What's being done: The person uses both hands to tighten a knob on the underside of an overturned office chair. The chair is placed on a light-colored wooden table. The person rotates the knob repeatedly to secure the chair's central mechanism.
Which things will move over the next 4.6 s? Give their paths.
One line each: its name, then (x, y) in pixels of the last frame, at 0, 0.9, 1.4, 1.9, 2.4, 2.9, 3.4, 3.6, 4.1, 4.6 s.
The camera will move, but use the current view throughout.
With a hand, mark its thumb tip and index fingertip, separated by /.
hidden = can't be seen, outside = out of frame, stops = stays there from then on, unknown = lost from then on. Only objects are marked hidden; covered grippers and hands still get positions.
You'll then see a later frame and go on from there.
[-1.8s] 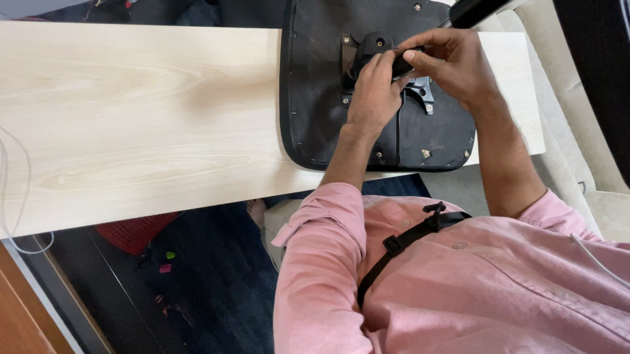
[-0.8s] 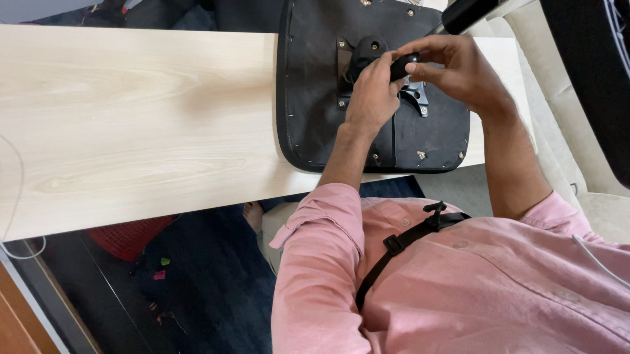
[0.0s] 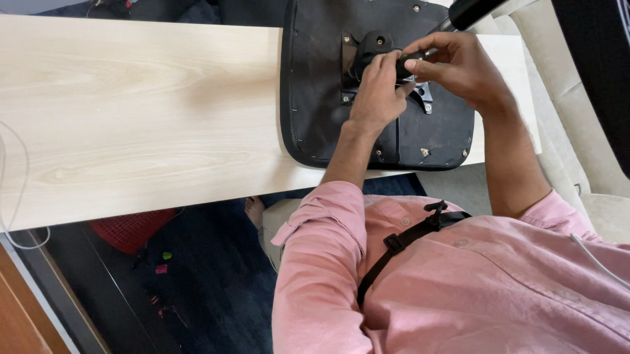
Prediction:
left hand: (412, 80)/(397, 52) (414, 79)/(399, 50) (414, 77)/(402, 40) (417, 82)/(403, 40) (417, 81)/(399, 40) (413, 72)/(400, 35) (415, 75)/(403, 35) stops
right hand: (406, 65)/(404, 53) (411, 58)/(408, 54) (413, 64)/(407, 53) (417, 66)/(410, 56) (412, 65)/(409, 54) (411, 63)/(407, 49) (414, 60)/(410, 48) (413, 61)/(409, 50) (416, 60)/(410, 47) (418, 57)/(413, 48)

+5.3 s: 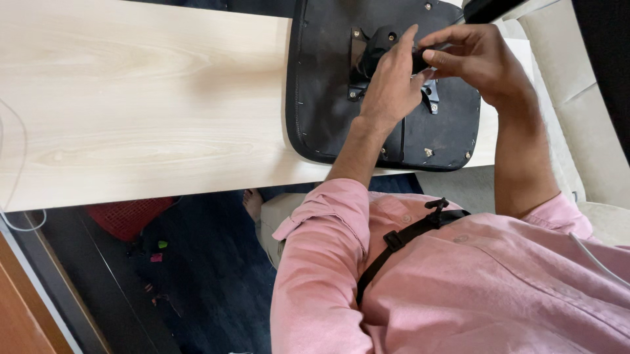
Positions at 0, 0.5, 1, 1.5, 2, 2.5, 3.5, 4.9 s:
black plastic knob: (419, 60) (419, 59) (416, 61) (421, 60) (420, 61) (419, 59) (422, 56) (412, 86)
left hand: (426, 74)/(413, 28) (425, 76)/(412, 28) (424, 75)/(411, 33) (425, 75)/(415, 32) (426, 78)/(414, 31) (423, 76)/(414, 33) (426, 70)/(416, 25) (419, 99)/(409, 79)
right hand: (427, 57)/(422, 45) (428, 55)/(425, 50) (427, 58)/(422, 51) (429, 54)/(422, 47) (428, 53)/(424, 49) (428, 52)/(426, 49) (429, 54)/(425, 42) (418, 90)/(415, 73)

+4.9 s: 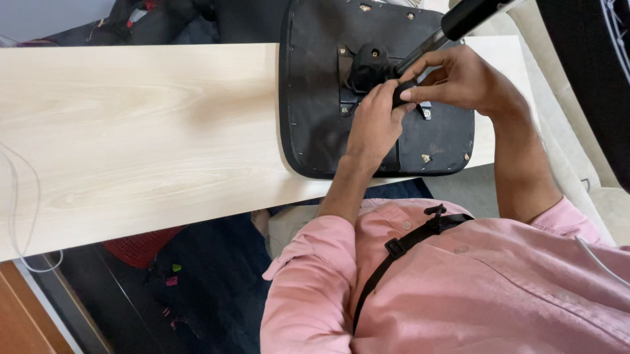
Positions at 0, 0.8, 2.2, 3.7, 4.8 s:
black plastic knob: (403, 93) (388, 107) (376, 113) (384, 111) (381, 105)
left hand: (411, 105)/(400, 87) (403, 118)/(384, 99) (383, 128)/(370, 104) (384, 124)/(374, 105) (383, 119)/(373, 97)
right hand: (408, 98)/(404, 82) (398, 107)/(398, 92) (393, 118)/(378, 100) (387, 116)/(381, 98) (391, 112)/(382, 92)

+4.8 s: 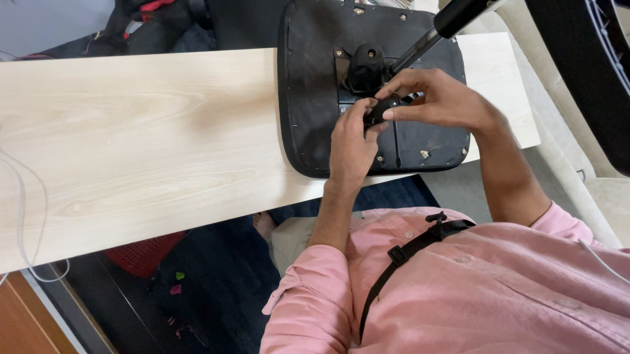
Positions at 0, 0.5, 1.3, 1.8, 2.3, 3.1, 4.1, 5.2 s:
left hand: (384, 123)/(372, 101) (384, 120)/(372, 91) (387, 126)/(369, 91) (386, 122)/(370, 90) (389, 123)/(371, 87) (389, 122)/(369, 84) (387, 123)/(373, 87) (388, 127)/(372, 91)

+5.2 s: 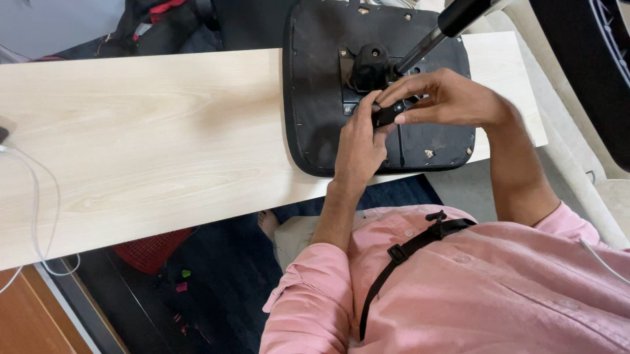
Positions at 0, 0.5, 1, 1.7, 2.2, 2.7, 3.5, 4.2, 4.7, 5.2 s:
left hand: (393, 126)/(378, 89) (396, 130)/(375, 89) (398, 132)/(381, 99) (396, 135)/(383, 102) (394, 133)/(385, 106) (394, 129)/(384, 101) (393, 124)/(388, 99) stops
right hand: (399, 123)/(383, 104) (396, 121)/(382, 103) (398, 125)/(386, 107) (398, 126)/(389, 108) (400, 132)/(390, 112) (402, 124)/(390, 104) (396, 112)/(389, 96) (398, 115)/(392, 98) (401, 113)/(392, 95) (400, 110)/(393, 95)

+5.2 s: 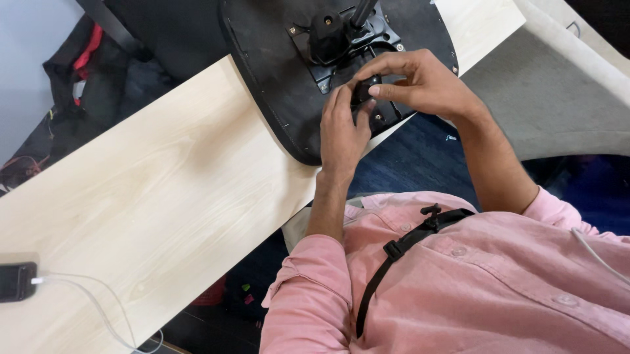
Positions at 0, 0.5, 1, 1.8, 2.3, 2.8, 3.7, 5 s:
left hand: (371, 100)/(357, 80) (375, 105)/(358, 82) (370, 100)/(356, 81) (378, 111)/(365, 90) (377, 104)/(359, 82) stops
right hand: (370, 94)/(356, 79) (368, 96)/(360, 78) (371, 96)/(359, 76) (376, 85)/(369, 76) (375, 94)/(361, 79) (366, 97)/(355, 81) (370, 93)/(360, 75) (371, 90)/(360, 77)

